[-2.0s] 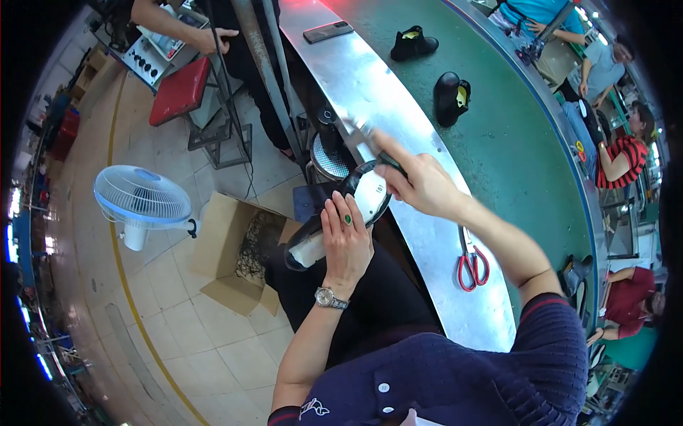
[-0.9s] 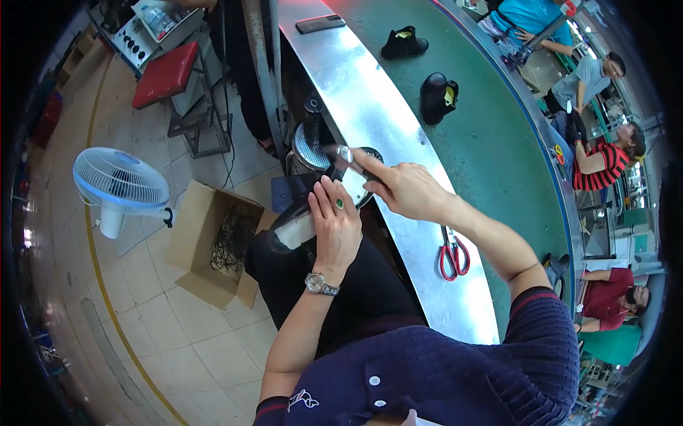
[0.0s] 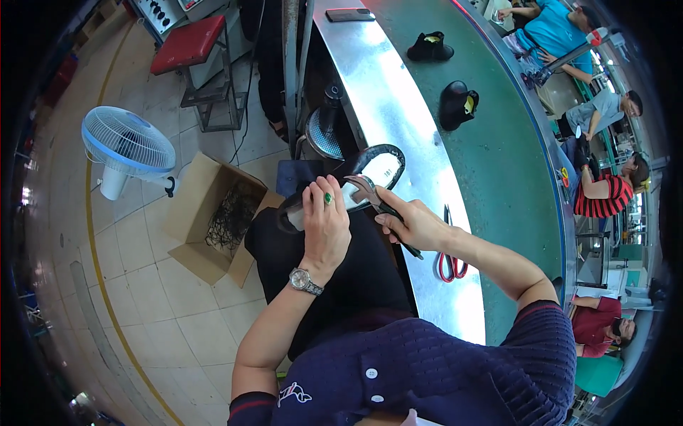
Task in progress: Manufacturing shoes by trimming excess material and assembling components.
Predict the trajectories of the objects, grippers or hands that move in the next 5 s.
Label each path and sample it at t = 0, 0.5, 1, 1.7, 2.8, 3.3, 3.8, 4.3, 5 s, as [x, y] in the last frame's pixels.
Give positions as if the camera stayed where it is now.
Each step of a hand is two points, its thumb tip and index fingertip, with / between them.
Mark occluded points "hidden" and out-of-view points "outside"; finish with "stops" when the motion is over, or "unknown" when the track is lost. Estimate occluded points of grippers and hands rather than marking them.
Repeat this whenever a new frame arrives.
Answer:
black shoe with white insole: [344, 190] [336, 186] [341, 184] [338, 193] [302, 260] [307, 254] [303, 261] stops
lasting pliers with dark green handles: [382, 209] [363, 177] [356, 185] [326, 187] [297, 286] [314, 290] [294, 217] [279, 239] [290, 270]
left hand: [336, 208]/[329, 179] [332, 208]/[331, 178] [337, 206]/[339, 191] [308, 229]/[301, 191] [283, 285]/[283, 283] [276, 254]/[299, 241] [292, 258]/[290, 226] [289, 266]/[283, 230] [280, 281]/[288, 245]
right hand: [383, 217]/[372, 189] [374, 193]/[355, 152] [368, 198]/[356, 157] [339, 214]/[330, 165] [341, 300]/[297, 271] [337, 301]/[300, 281] [311, 231]/[278, 203] [305, 254]/[266, 227] [328, 282]/[289, 258]

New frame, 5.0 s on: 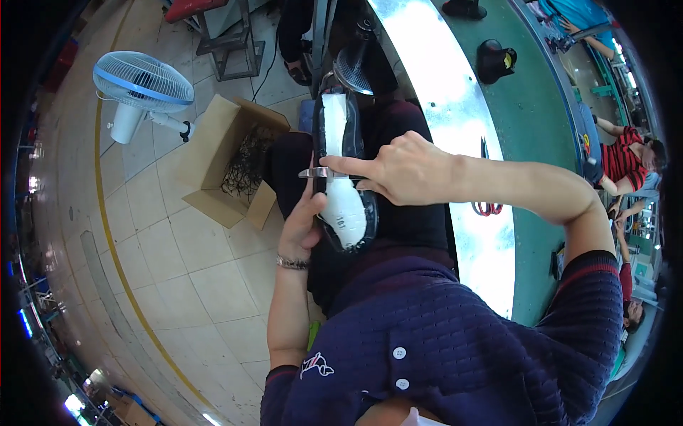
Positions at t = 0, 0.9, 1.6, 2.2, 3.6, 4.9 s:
black shoe with white insole: [341, 170] [347, 166] [343, 168] [342, 167] [394, 114] [500, 113]
lasting pliers with dark green handles: [333, 174] [315, 209] [347, 180] [323, 245] [481, 183] [528, 169]
left hand: [318, 192]/[322, 161] [342, 202]/[332, 175] [308, 205]/[339, 183] [334, 210]/[320, 183] [410, 180]/[387, 113] [489, 166]/[505, 83]
right hand: [376, 188]/[333, 160] [360, 206]/[301, 186] [386, 188]/[336, 170] [388, 215]/[316, 220] [493, 174]/[472, 179] [528, 149]/[515, 180]

